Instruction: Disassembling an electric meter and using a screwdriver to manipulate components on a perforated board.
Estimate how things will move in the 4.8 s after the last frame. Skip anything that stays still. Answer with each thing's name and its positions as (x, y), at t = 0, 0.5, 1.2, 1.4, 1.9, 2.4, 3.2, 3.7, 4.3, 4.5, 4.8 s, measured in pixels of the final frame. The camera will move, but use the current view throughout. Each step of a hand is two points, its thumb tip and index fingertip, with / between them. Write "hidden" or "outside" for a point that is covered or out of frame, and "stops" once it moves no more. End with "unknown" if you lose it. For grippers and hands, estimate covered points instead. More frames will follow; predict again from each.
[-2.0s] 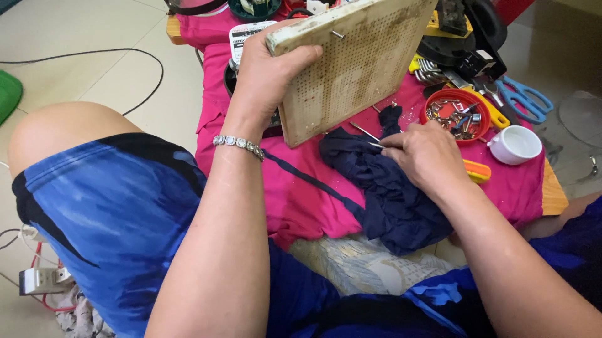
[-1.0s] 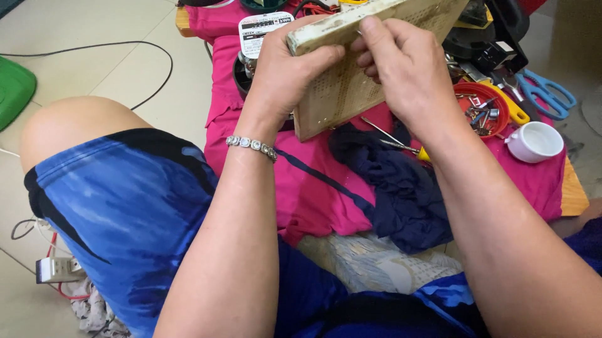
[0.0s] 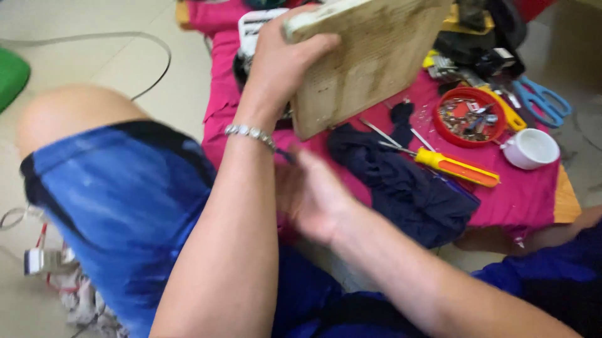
left hand: (332, 43)/(324, 13) (337, 51)/(330, 32) (333, 48)/(329, 32) (335, 50)/(331, 34) (319, 57)/(322, 40) (325, 70)/(326, 55) (329, 54)/(321, 49) (320, 33)/(316, 32) (322, 36)/(319, 36) stops
right hand: (292, 146)/(271, 160) (300, 198)/(285, 193) (296, 235)/(294, 227) (301, 225)/(294, 219) (322, 198)/(312, 197) (301, 232)/(280, 217) (305, 226)/(296, 221) (405, 119)/(403, 116) (472, 122)/(475, 119) (484, 118)/(472, 114) (483, 122)/(472, 111)

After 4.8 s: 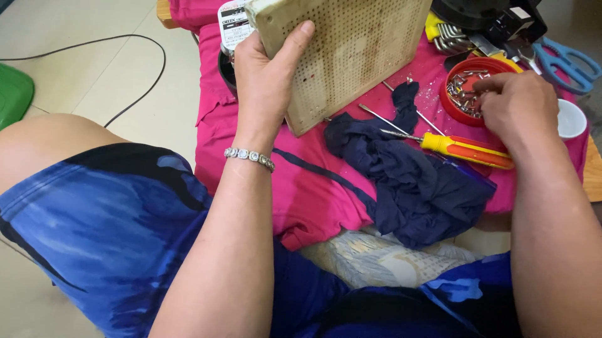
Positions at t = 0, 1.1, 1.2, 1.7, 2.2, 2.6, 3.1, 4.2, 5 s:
right hand: (492, 99)/(479, 88) (484, 95)/(464, 73) (482, 99)/(460, 82) (488, 98)/(472, 81) (491, 101)/(479, 83) (506, 98)/(491, 85) (495, 82)/(484, 70) (542, 102)/(518, 81) (522, 105)/(499, 91)

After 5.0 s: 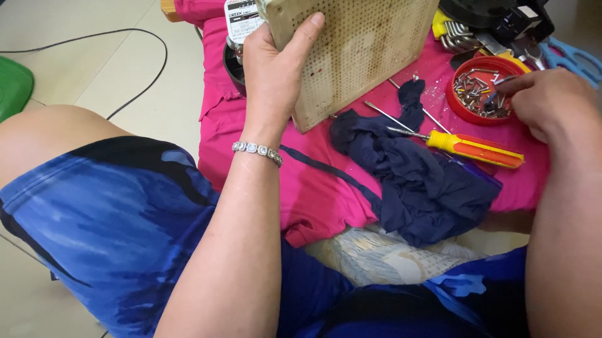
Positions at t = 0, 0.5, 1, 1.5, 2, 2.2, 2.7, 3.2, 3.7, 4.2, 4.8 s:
right hand: (528, 108)/(504, 93) (481, 103)/(507, 106) (522, 91)/(532, 97) (527, 99)/(507, 104) (518, 93)/(496, 99) (513, 101)/(495, 101) (481, 107)/(499, 101) (480, 107)/(495, 103) (477, 111)/(497, 107) (484, 108)/(493, 103) (484, 116)/(477, 116)

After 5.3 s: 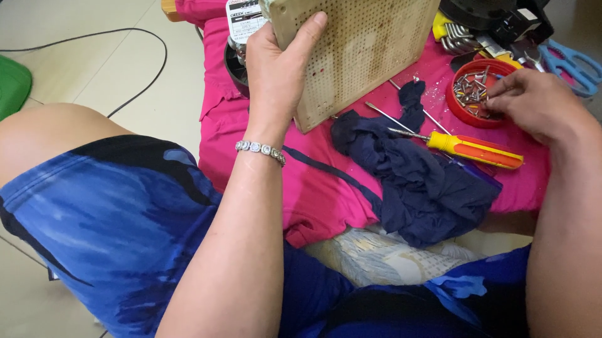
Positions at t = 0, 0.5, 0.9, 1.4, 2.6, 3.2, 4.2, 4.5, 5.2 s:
right hand: (496, 101)/(495, 98) (494, 96)/(496, 84) (512, 95)/(508, 90) (499, 103)/(498, 95) (518, 74)/(526, 70) (479, 52)/(487, 34) (496, 93)/(500, 88) (494, 95)/(495, 89) (493, 71)/(497, 66)

